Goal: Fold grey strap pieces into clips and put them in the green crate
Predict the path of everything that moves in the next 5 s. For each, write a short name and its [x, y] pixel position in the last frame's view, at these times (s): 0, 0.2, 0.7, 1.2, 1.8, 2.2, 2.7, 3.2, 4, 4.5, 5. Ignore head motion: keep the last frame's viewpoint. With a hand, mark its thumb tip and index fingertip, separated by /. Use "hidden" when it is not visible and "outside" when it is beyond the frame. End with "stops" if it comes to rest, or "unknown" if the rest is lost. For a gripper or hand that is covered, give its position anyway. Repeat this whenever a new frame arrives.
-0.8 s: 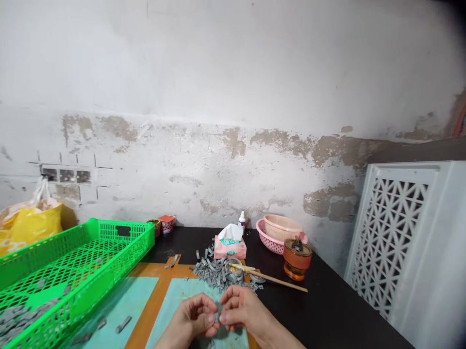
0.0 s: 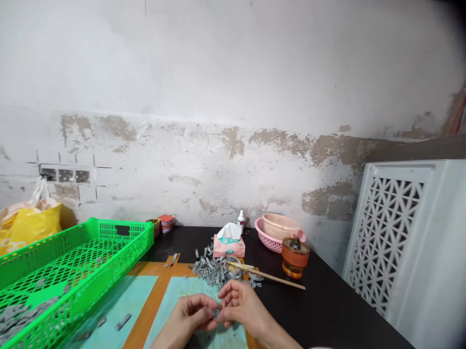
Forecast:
grey strap piece: [216, 313] [218, 311] [215, 314] [217, 315] [216, 313] [212, 304] [212, 300] [218, 307] [216, 307] stops
left hand: [218, 306]/[218, 311] [218, 311]/[217, 312] [216, 309]/[215, 310] [219, 312]/[215, 313] [219, 311]/[214, 312] [214, 301]/[208, 302] [216, 302]/[217, 308] [219, 306]/[217, 308] [218, 309]/[218, 304] [219, 306]/[217, 307] [219, 305]/[219, 303]
right hand: [215, 320]/[220, 300] [216, 319]/[219, 302] [221, 317]/[216, 318] [217, 318]/[222, 312] [217, 319]/[217, 312] [219, 307]/[218, 311] [218, 308]/[219, 307] [217, 306]/[216, 302] [216, 311]/[222, 304] [215, 310]/[220, 305] [215, 305]/[220, 303]

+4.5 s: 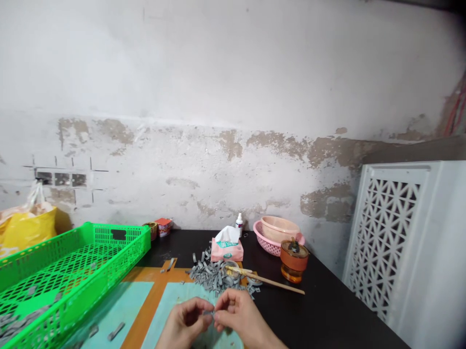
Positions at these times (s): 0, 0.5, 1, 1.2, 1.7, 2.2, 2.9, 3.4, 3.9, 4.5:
left hand: [216, 314]/[214, 314] [215, 312]/[215, 310] [215, 310]/[215, 311] [214, 309]/[214, 309] [213, 311]/[214, 309] [214, 312]/[217, 298] [211, 314]/[210, 321] [214, 313]/[216, 309] [211, 314]/[213, 304] [212, 318]/[213, 316]
right hand: [211, 318]/[216, 312] [211, 313]/[217, 310] [214, 309]/[218, 307] [216, 312]/[220, 307] [216, 311]/[223, 306] [217, 306]/[225, 302] [216, 310]/[224, 309] [216, 309]/[223, 306] [215, 308]/[216, 305] [216, 315]/[225, 307]

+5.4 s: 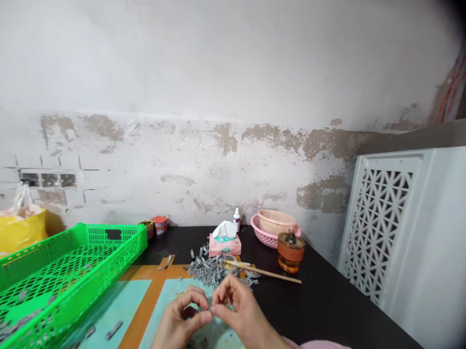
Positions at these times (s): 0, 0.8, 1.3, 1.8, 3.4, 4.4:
right hand: [213, 310]/[220, 302] [217, 315]/[212, 311] [217, 317]/[215, 317] [218, 318]/[217, 320] [221, 283]/[216, 291] unknown

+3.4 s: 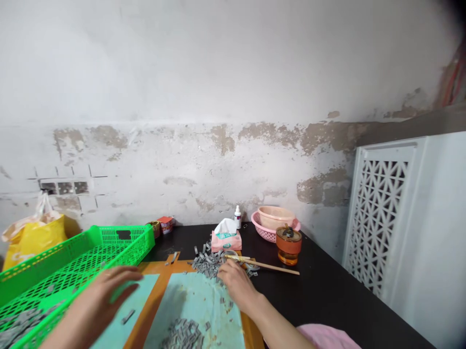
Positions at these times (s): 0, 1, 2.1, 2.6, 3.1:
grey strap piece: hidden hidden [207, 290] [209, 297] [211, 299]

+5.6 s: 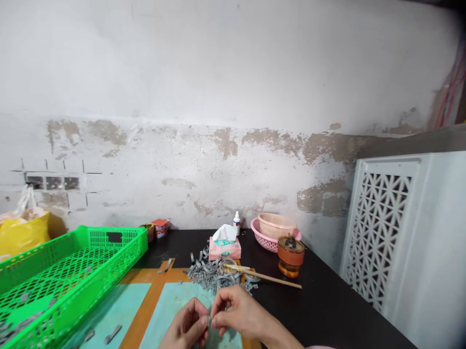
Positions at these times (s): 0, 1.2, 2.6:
grey strap piece: [210, 323] [208, 299] [209, 311]
left hand: [211, 312]/[207, 324] [206, 307]/[204, 307] [209, 312]/[208, 310]
right hand: [212, 326]/[212, 320] [201, 320]/[206, 316] [207, 320]/[213, 308]

